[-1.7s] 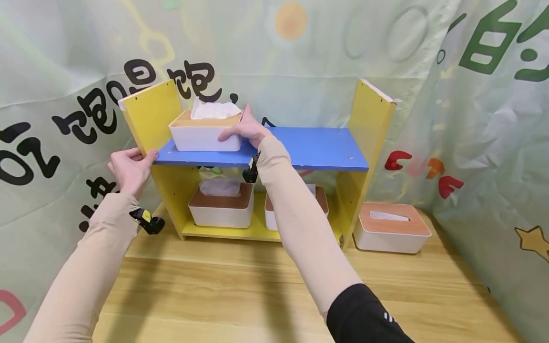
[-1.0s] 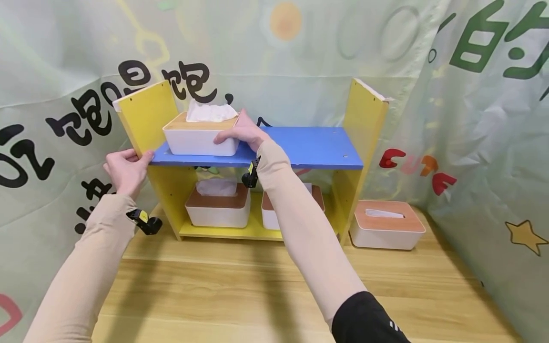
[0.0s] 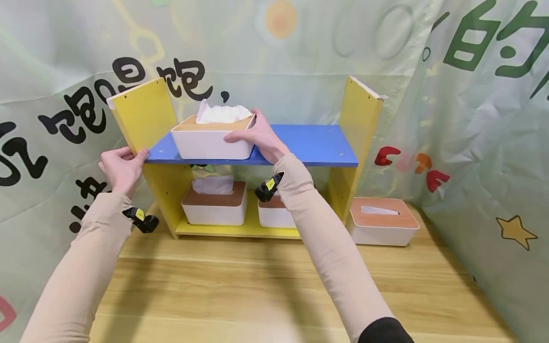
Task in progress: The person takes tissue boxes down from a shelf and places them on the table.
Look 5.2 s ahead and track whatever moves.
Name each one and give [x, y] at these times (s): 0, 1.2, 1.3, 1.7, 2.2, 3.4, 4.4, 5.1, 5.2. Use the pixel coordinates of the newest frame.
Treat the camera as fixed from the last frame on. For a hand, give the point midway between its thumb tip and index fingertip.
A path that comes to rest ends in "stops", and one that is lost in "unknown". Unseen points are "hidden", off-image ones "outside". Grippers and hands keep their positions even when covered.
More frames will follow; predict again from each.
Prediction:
white tissue box with light bamboo lid: [214, 135] [230, 136] [231, 137] [237, 139] [245, 142] [277, 165] [296, 194] [312, 209] [314, 212]
right hand: [241, 122] [260, 122] [260, 122] [269, 123] [278, 126] [311, 150] [328, 179] [340, 200] [342, 203]

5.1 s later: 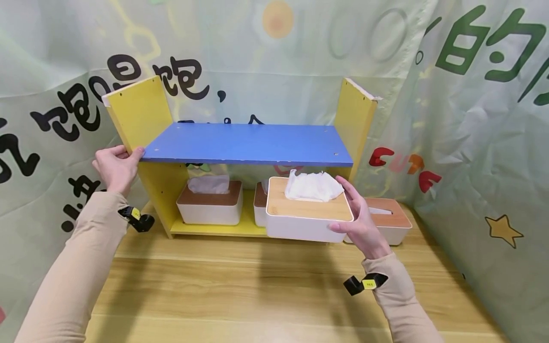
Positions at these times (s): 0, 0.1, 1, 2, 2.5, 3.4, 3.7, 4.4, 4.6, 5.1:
white tissue box with light bamboo lid: [308, 208] [310, 212] [318, 234] [339, 251] [353, 257] [358, 267] stops
right hand: [336, 199] [337, 202] [345, 225] [365, 244] [379, 251] [384, 261] [384, 261] [385, 266] [385, 268] [379, 253]

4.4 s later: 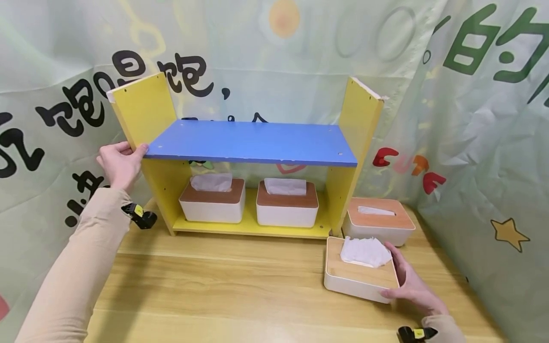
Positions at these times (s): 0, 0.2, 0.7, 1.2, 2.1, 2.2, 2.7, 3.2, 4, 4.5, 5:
white tissue box with light bamboo lid: [361, 270] [360, 271] [360, 269] [371, 268] [388, 267] stops
right hand: [388, 267] [387, 270] [381, 254] [394, 253] [412, 253] [413, 253] [414, 253] [414, 253] [415, 253] [414, 254] [417, 247]

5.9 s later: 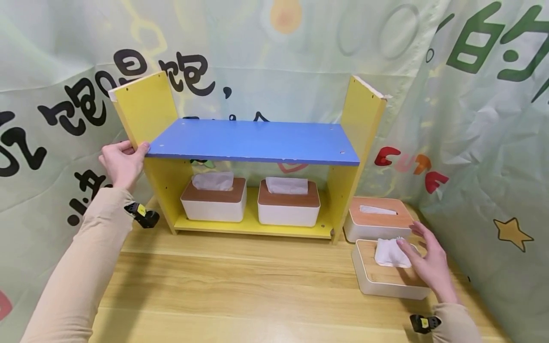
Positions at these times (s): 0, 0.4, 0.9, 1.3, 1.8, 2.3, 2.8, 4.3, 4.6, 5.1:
right hand: [412, 231] [387, 227] [354, 227] [336, 225] [323, 216] [317, 212] [316, 207] [315, 195] stops

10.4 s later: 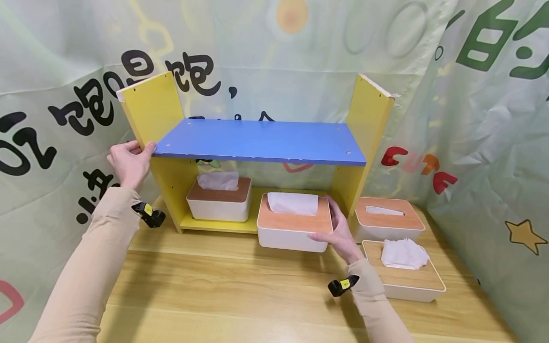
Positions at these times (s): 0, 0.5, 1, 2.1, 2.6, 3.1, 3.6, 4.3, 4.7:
white tissue box with reddish-brown wooden lid: [294, 222] [295, 230] [299, 238] [302, 252] [303, 254] stops
right hand: [323, 215] [324, 222] [327, 231] [330, 245] [331, 248] stops

